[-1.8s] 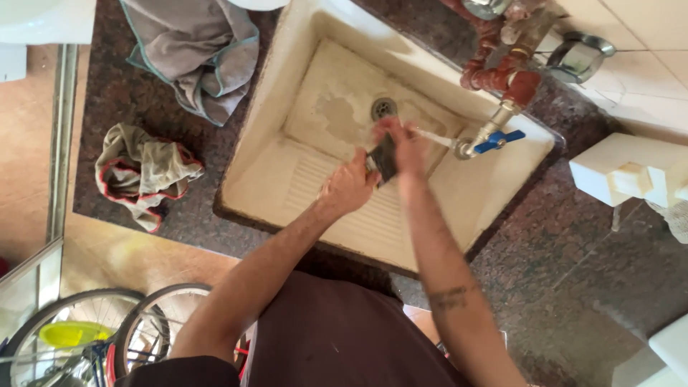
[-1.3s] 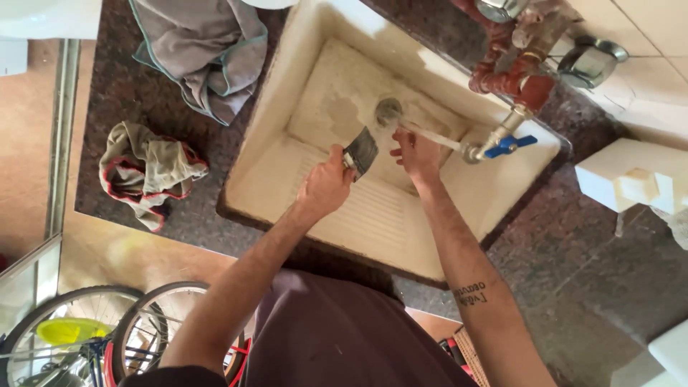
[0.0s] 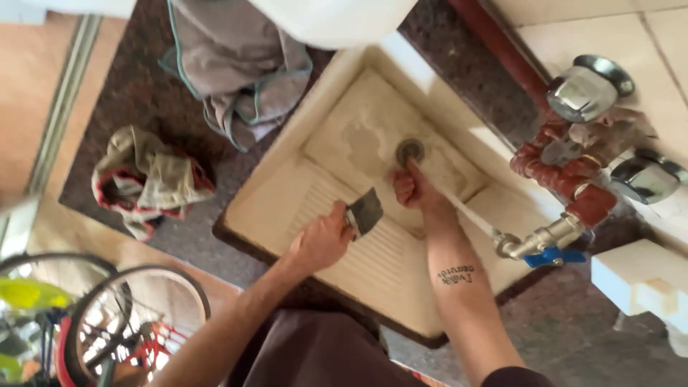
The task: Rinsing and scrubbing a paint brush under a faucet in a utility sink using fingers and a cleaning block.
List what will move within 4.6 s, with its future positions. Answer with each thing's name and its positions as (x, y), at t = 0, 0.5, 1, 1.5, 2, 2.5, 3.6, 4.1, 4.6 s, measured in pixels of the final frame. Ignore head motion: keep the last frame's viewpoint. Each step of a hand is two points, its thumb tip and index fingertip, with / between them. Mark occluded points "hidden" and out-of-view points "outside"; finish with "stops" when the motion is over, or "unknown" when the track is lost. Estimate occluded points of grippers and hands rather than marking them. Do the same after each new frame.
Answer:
paint brush with yellow handle: (356, 219) (381, 203) (420, 205) (438, 229) (398, 238) (375, 239) (372, 216) (359, 234) (356, 248)
left hand: (350, 232)/(340, 207) (381, 213)/(370, 200) (426, 202)/(416, 189) (437, 227)/(434, 204) (397, 245)/(393, 218) (370, 245)/(359, 236) (366, 228)/(363, 202) (343, 244)/(347, 229) (350, 258)/(343, 235)
right hand: (411, 159)/(397, 172) (434, 164)/(425, 156) (441, 196)/(439, 178) (445, 210)/(434, 211) (386, 229)/(401, 243) (401, 196)/(399, 199) (439, 208)/(442, 174) (426, 159)/(424, 172) (368, 179)/(366, 170)

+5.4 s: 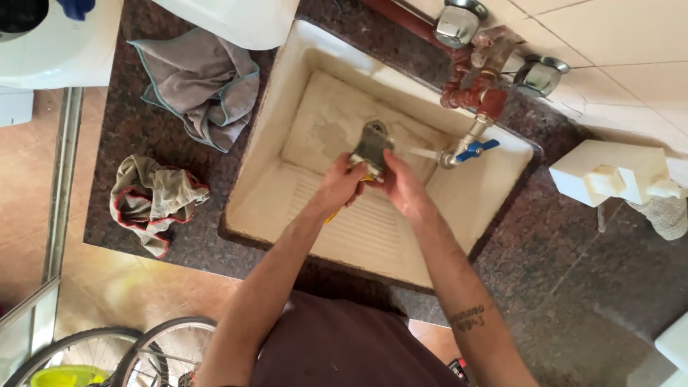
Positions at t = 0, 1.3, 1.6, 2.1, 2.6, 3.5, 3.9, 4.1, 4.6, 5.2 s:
paint brush with yellow handle: (367, 159) (353, 177) (374, 167) (365, 179) (346, 179) (355, 179) (341, 184) (348, 196) (344, 210) (333, 222)
left hand: (364, 164)/(362, 162) (352, 182)/(344, 189) (373, 169)/(369, 171) (364, 184)/(353, 187) (343, 186)/(335, 193) (351, 183)/(346, 192) (336, 191)/(331, 200) (350, 202)/(342, 186) (339, 216)/(333, 187) (328, 226)/(324, 203)
right hand: (385, 152)/(371, 151) (386, 140)/(383, 148) (382, 150)/(378, 165) (375, 163)/(393, 181) (380, 158)/(399, 182) (379, 158)/(386, 172) (386, 132)/(398, 156) (382, 140)/(391, 156) (381, 152)/(386, 136) (364, 138)/(367, 144)

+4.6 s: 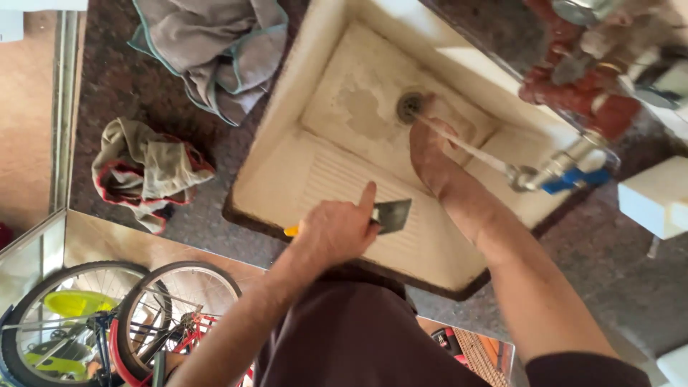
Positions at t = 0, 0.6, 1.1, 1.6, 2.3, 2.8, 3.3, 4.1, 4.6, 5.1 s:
paint brush with yellow handle: (381, 218) (366, 230) (363, 222) (363, 222) (418, 148) (446, 123) (444, 135) (417, 157) (415, 168) (400, 166)
left hand: (374, 227)/(370, 185) (360, 237)/(355, 203) (358, 234)/(349, 201) (361, 234)/(348, 213) (415, 160)/(400, 154) (440, 133)/(435, 118) (452, 153)/(437, 146) (411, 170)/(405, 173) (414, 181)/(409, 180) (392, 179)/(387, 180)
right hand: (425, 136)/(432, 117) (404, 114)/(407, 122) (389, 122)/(406, 138) (415, 102)/(402, 131) (445, 123)/(425, 116) (487, 120)/(467, 127) (449, 142)/(444, 148) (476, 123)/(463, 119) (430, 157)/(426, 181) (447, 129)/(434, 136)

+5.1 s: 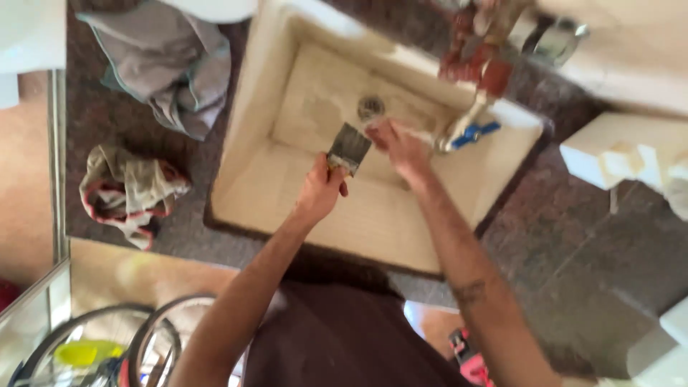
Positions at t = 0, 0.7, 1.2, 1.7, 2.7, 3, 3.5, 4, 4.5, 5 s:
paint brush with yellow handle: (345, 158) (349, 159) (355, 154) (374, 164) (371, 150) (364, 159) (342, 167) (346, 166) (341, 174) (347, 164)
left hand: (340, 170)/(336, 172) (348, 168)/(346, 169) (355, 167)/(350, 170) (371, 173)/(368, 159) (360, 178)/(365, 141) (349, 180)/(359, 150) (326, 193)/(330, 158) (340, 193)/(327, 152) (333, 199)/(323, 162) (342, 193)/(324, 155)
right hand: (377, 120)/(372, 130) (361, 142)/(368, 155) (377, 142)/(374, 151) (375, 145)/(364, 148) (376, 140)/(370, 152) (361, 151)/(376, 184) (397, 135)/(402, 148) (364, 164)/(372, 188) (371, 159)/(378, 182) (349, 153)/(351, 166)

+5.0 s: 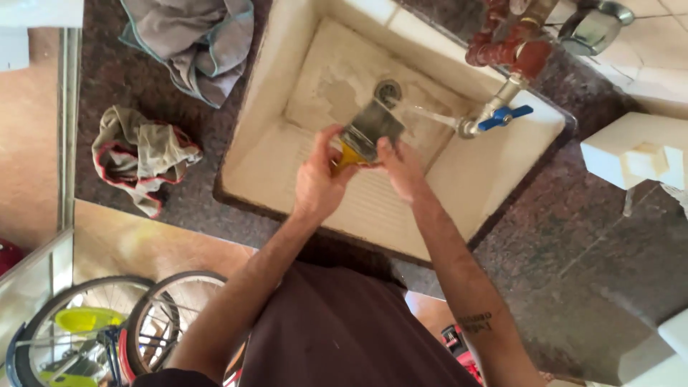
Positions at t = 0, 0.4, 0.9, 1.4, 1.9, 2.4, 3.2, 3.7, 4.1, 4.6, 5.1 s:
paint brush with yellow handle: (362, 140) (365, 155) (364, 144) (372, 152) (374, 149) (378, 152) (343, 158) (314, 164) (326, 167) stops
left hand: (356, 169)/(340, 128) (360, 182)/(352, 141) (358, 172)/(348, 132) (366, 176)/(362, 138) (367, 176)/(357, 136) (370, 177)/(365, 138) (335, 179)/(327, 148) (309, 185)/(298, 157) (321, 189)/(311, 162) stops
right hand: (365, 128)/(365, 143) (376, 138)/(383, 136) (389, 113)/(386, 128) (370, 123)/(376, 138) (410, 101)/(384, 109) (372, 125)/(368, 123) (393, 91)/(385, 111) (380, 91)/(353, 105) (378, 104)/(355, 115) (381, 114)/(382, 95) (348, 146)/(348, 142)

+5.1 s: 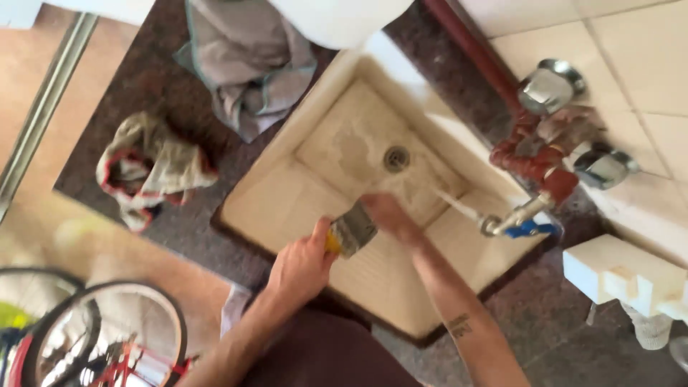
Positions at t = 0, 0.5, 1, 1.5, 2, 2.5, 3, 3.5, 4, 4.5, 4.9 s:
paint brush with yellow handle: (344, 234) (429, 195) (433, 194) (441, 229) (429, 207) (454, 235) (446, 228) (462, 230) (449, 219) (438, 258) (420, 235)
left hand: (333, 256)/(328, 225) (412, 211)/(433, 169) (409, 198)/(436, 182) (428, 239)/(443, 230) (406, 215)/(428, 200) (444, 251)/(470, 236) (423, 243)/(421, 244) (440, 244)/(466, 228) (428, 231)/(458, 198) (419, 263)/(432, 238) (403, 248)/(410, 222)
right hand: (357, 206)/(356, 201) (441, 181)/(441, 166) (452, 190)/(452, 177) (455, 188)/(453, 182) (451, 200)/(442, 187) (471, 205)/(456, 203) (471, 202)/(459, 188) (476, 207)/(464, 187) (476, 216)/(483, 218) (467, 225)/(467, 221) (583, 301)/(585, 295)

